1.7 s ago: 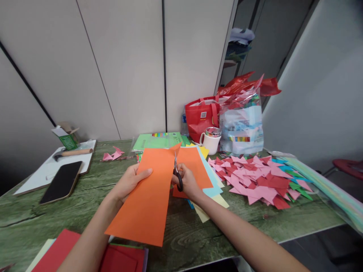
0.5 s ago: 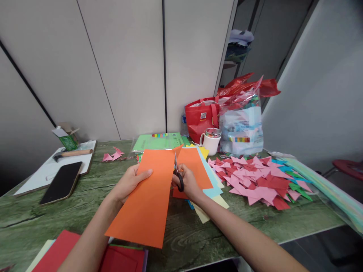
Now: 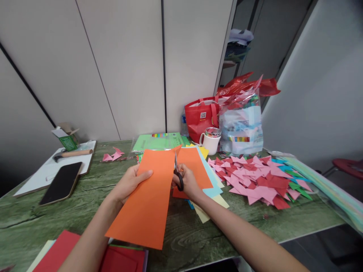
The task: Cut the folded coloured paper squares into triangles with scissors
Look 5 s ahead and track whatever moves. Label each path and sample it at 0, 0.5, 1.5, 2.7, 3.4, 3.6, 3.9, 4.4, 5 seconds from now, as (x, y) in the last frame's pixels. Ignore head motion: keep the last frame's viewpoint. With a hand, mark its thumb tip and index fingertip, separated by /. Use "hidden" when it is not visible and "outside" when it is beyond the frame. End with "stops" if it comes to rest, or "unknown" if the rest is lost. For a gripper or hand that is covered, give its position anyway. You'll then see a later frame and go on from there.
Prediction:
black-handled scissors: (178, 173) (178, 173) (188, 167) (202, 156) (191, 161) (201, 160) (190, 164) (179, 174) (181, 173)
orange paper sheet: (147, 195) (148, 197) (146, 174) (152, 183) (175, 166) (189, 167) (189, 177) (201, 171) (201, 171)
orange paper piece: hidden hidden (172, 160) (192, 169) (203, 186) (203, 186) hidden hidden hidden
left hand: (155, 172)/(156, 171) (156, 172)/(156, 172) (136, 165)/(140, 165) (146, 165)/(151, 168) (161, 175)/(157, 167) (163, 193)/(159, 168) (162, 193)/(158, 169) (160, 185)/(158, 180) (158, 184)/(159, 179)
right hand: (169, 175)/(179, 172) (169, 175)/(179, 171) (181, 164)/(185, 158) (199, 158)/(199, 150) (186, 163)/(186, 158) (205, 162)/(203, 158) (188, 166)/(186, 161) (171, 176)/(173, 173) (172, 171)/(174, 172)

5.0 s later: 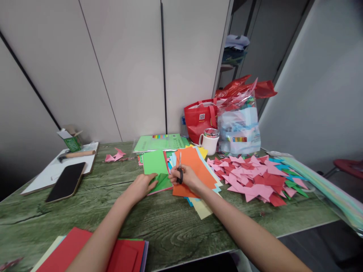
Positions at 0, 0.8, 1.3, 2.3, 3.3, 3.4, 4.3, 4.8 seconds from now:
black-handled scissors: (180, 172) (183, 167) (187, 166) (194, 158) (194, 157) (195, 156) (170, 180) (171, 180)
creased green paper sheet: (157, 168) (173, 158) (166, 161) (162, 154) (162, 146) (154, 141) stops
left hand: (158, 182)/(159, 177) (154, 177)/(161, 167) (147, 168)/(139, 151) (145, 164)/(148, 164) (146, 163)/(148, 162) (142, 160)/(143, 158) (145, 160)/(146, 158) (145, 160)/(146, 158)
right hand: (172, 169)/(174, 171) (178, 161)/(177, 166) (178, 163)/(175, 161) (184, 159)/(187, 153) (185, 158)/(187, 153) (186, 155)/(187, 152) (161, 186)/(160, 178) (162, 185)/(161, 178)

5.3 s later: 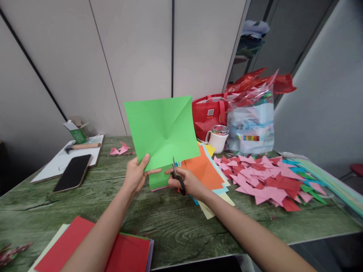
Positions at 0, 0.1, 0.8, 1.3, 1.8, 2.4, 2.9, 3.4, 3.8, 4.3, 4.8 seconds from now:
creased green paper sheet: (163, 134) (163, 134) (163, 134) (163, 134) (163, 133) (166, 133) (165, 133) (166, 133) (165, 132) (165, 132) (171, 136)

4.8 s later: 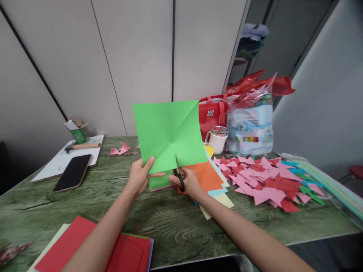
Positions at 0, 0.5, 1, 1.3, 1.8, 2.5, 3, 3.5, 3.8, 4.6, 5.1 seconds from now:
right hand: (169, 179)/(172, 172) (169, 179)/(174, 177) (170, 177)/(174, 175) (170, 176)/(174, 175) (169, 175)/(174, 176) (170, 177)/(174, 175) (171, 177)/(172, 170) (171, 177)/(172, 172) (171, 175)/(175, 175) (171, 174)/(178, 177) (171, 175)/(180, 183)

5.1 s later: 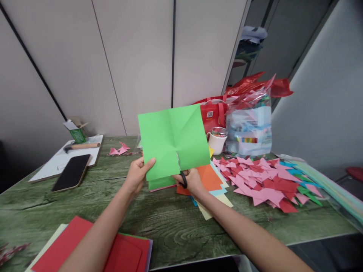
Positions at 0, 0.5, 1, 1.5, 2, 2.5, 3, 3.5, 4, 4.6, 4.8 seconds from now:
black-handled scissors: (183, 176) (178, 182) (175, 178) (177, 177) (181, 179) stops
creased green paper sheet: (173, 142) (161, 146) (156, 145) (161, 147) (168, 151) (168, 151) (168, 151) stops
left hand: (157, 161)/(158, 157) (150, 157)/(151, 155) (145, 154)/(144, 152) (150, 157)/(150, 156) (156, 160)/(156, 159) stops
right hand: (170, 176)/(180, 183) (166, 184)/(173, 182) (168, 188)/(169, 181) (172, 186)/(167, 175) (171, 186)/(168, 174) (170, 183)/(168, 173) (170, 180)/(169, 174) (170, 185)/(171, 175) (168, 183)/(170, 175) (168, 182)/(172, 178) (168, 181)/(173, 178)

